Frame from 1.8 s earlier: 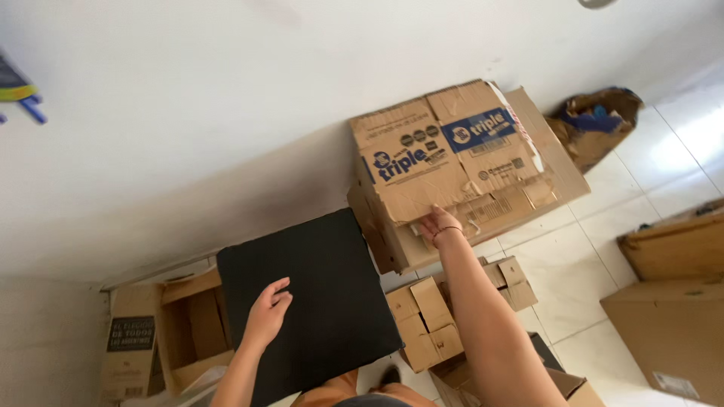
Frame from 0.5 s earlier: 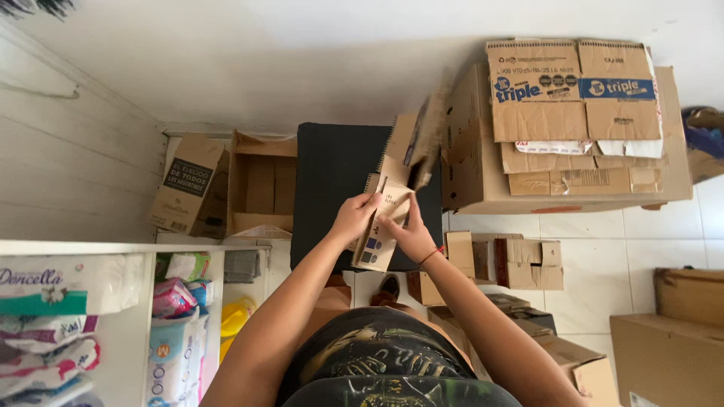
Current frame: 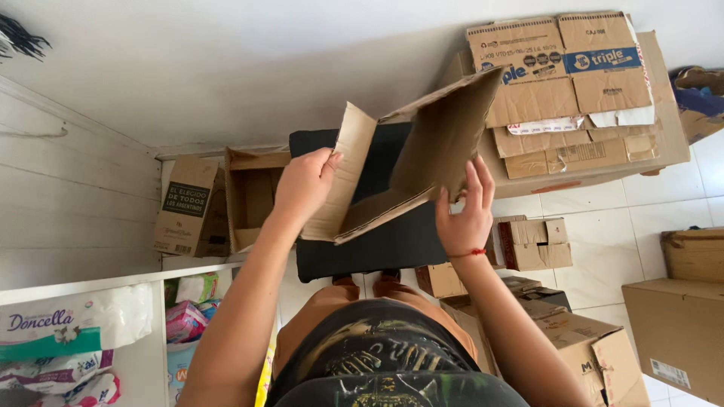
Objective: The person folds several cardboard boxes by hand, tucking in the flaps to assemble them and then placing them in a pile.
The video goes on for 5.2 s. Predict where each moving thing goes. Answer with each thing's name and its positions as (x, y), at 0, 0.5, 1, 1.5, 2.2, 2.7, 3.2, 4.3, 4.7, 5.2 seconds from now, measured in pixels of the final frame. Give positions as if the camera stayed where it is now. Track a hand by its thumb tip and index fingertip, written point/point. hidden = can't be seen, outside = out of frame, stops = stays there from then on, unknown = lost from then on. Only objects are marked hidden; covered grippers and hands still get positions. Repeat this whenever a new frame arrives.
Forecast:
brown Triple cardboard box: (402, 164) (388, 182) (397, 177) (392, 173) (386, 185) (370, 185) (376, 188) (382, 191) (382, 192) (390, 187)
left hand: (339, 157)/(334, 168) (332, 161)/(329, 169) (352, 166)/(336, 115) (336, 209)/(341, 189) (340, 220)/(354, 205) (336, 230)/(354, 211) (390, 251)/(395, 213) (384, 210)/(381, 199) (387, 144)/(404, 133) (388, 138)/(406, 147)
right hand: (446, 189)/(468, 164) (437, 199)/(444, 182) (440, 194)/(458, 148) (393, 218)/(397, 192) (398, 179)/(391, 163) (412, 129)/(397, 127) (389, 221)/(400, 215) (408, 192)/(411, 175) (387, 182)/(438, 165) (407, 176)/(430, 152)

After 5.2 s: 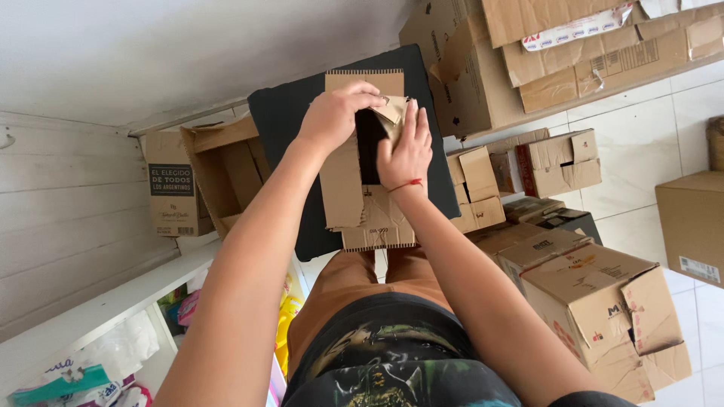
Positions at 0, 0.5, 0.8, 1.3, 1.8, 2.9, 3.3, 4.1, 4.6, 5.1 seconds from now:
brown Triple cardboard box: (369, 162) (372, 166) (368, 168) (368, 85) (344, 155) (381, 144) (382, 146) (399, 162) (393, 171) (388, 175)
left hand: (354, 99)/(380, 107) (388, 160)/(394, 140) (326, 144)/(303, 135) (225, 101)/(267, 81) (289, 186)/(275, 136) (325, 149)/(313, 148) (322, 146)/(308, 149) (423, 167)/(407, 113) (406, 103)/(392, 120) (418, 139)/(409, 123)
right hand: (389, 142)/(414, 104) (389, 137)/(403, 111) (399, 141)/(431, 123) (487, 92)/(449, 94) (371, 222)/(379, 195) (379, 196)/(370, 168) (389, 208)/(398, 205) (457, 130)/(501, 73) (440, 166)/(426, 131) (432, 195)/(446, 147)

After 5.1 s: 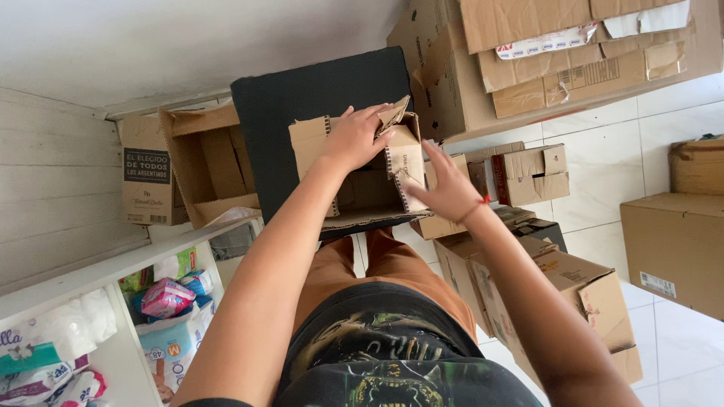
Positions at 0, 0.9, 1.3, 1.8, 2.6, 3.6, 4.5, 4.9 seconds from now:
brown Triple cardboard box: (362, 166) (363, 162) (361, 161) (360, 161) (356, 160) (358, 165) (342, 154) (369, 157)
left hand: (392, 133)/(386, 119) (405, 162)/(393, 124) (402, 146)/(389, 121) (394, 153)/(388, 117) (342, 166)/(345, 144) (377, 182)/(400, 151) (277, 160)/(259, 156) (344, 157)/(311, 145)
right hand: (402, 188)/(418, 143) (420, 206)/(432, 177) (421, 204)/(424, 173) (413, 185)/(430, 181) (404, 189)/(425, 184) (388, 216)/(383, 193) (406, 157)/(413, 140) (425, 176)/(427, 163)

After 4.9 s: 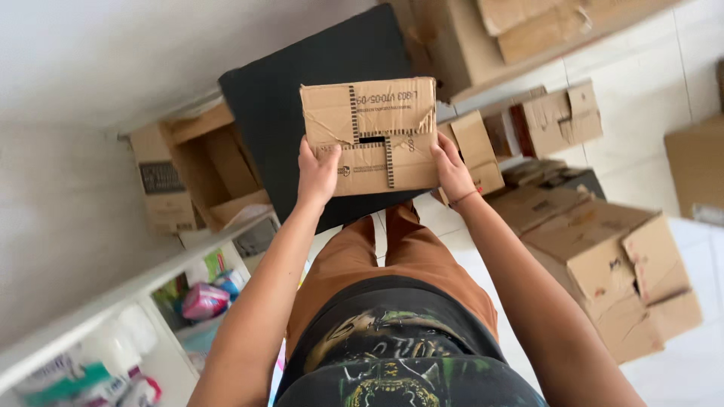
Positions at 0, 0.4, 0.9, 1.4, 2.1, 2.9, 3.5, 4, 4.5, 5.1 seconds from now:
brown Triple cardboard box: (370, 136) (509, 172) (531, 169) (600, 134) (593, 134) (585, 131) stops
brown Triple cardboard box: (520, 11) (520, 11) (520, 11) (520, 11) (520, 11) (520, 11) outside (385, 38) (289, 124) (323, 122)
left hand: (342, 141)/(307, 133) (496, 171)/(470, 132) (538, 151)/(529, 120) (649, 115)/(669, 92) (594, 141)/(628, 122) outside outside (280, 115)/(269, 106) (259, 182)/(246, 174) (286, 192)/(269, 170)
right hand: (433, 145)/(434, 130) (552, 217)/(560, 212) (540, 203)/(551, 214) (572, 158)/(560, 168) (550, 139)/(540, 148) (544, 17)/outside (518, 65)/(518, 46) (375, 17)/outside (296, 111)/(276, 93) (328, 130)/(335, 124)

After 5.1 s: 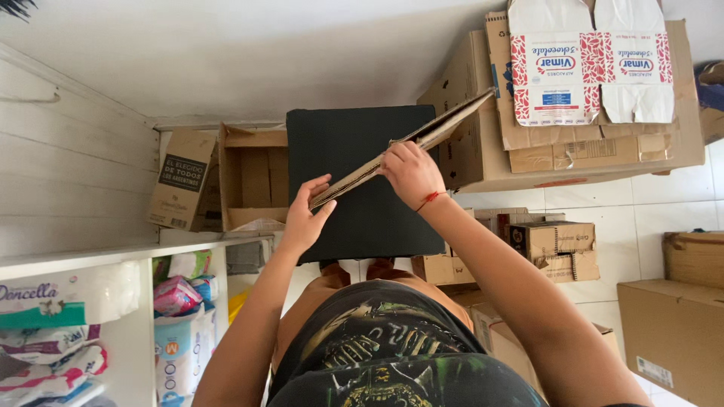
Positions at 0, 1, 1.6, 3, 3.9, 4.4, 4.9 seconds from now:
brown Triple cardboard box: (396, 153) (367, 162) (371, 153) (381, 158) (377, 154) (365, 167) (358, 178)
left hand: (334, 200)/(327, 180) (305, 178)/(291, 157) (331, 191)/(319, 185) (367, 194)/(346, 173) (360, 156)/(346, 112) (335, 145)/(320, 129) (353, 155)/(337, 144)
right hand: (379, 168)/(386, 165) (411, 206)/(424, 200) (415, 190)/(428, 173) (422, 194)/(428, 192) (402, 211)/(395, 197) (379, 137)/(359, 123) (364, 174)/(354, 158)

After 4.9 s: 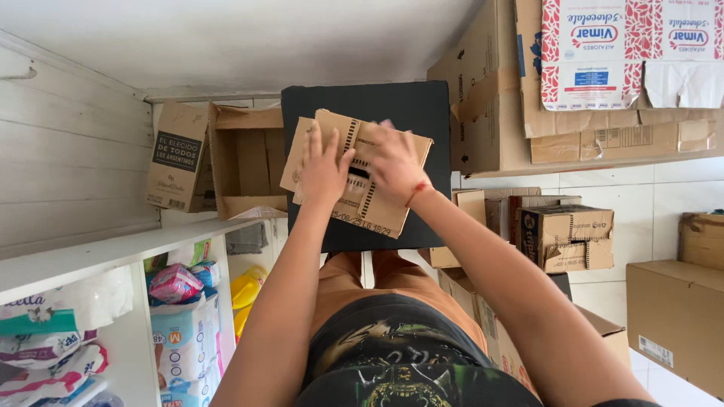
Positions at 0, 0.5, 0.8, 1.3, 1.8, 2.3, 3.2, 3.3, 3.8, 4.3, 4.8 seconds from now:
brown Triple cardboard box: (358, 172) (400, 133) (401, 133) (377, 163) (381, 154) (376, 159) (369, 156) stops
left hand: (353, 147)/(335, 132) (289, 95)/(311, 96) (341, 147)/(328, 108) (322, 181)/(311, 154) (340, 191)/(341, 160) (360, 186)/(362, 172) (391, 208)/(395, 204) (396, 210)/(398, 198) (403, 209)/(400, 194) (386, 188)/(383, 165) (324, 161)/(317, 122)
right hand: (365, 166)/(354, 147) (496, 146)/(472, 134) (487, 143)/(469, 129) (423, 173)/(419, 155) (395, 126)/(392, 116) (453, 167)/(429, 152) (400, 187)/(409, 170) (398, 185)/(402, 168) (416, 176)/(416, 149) (404, 160)/(394, 142) (361, 164)/(366, 138)

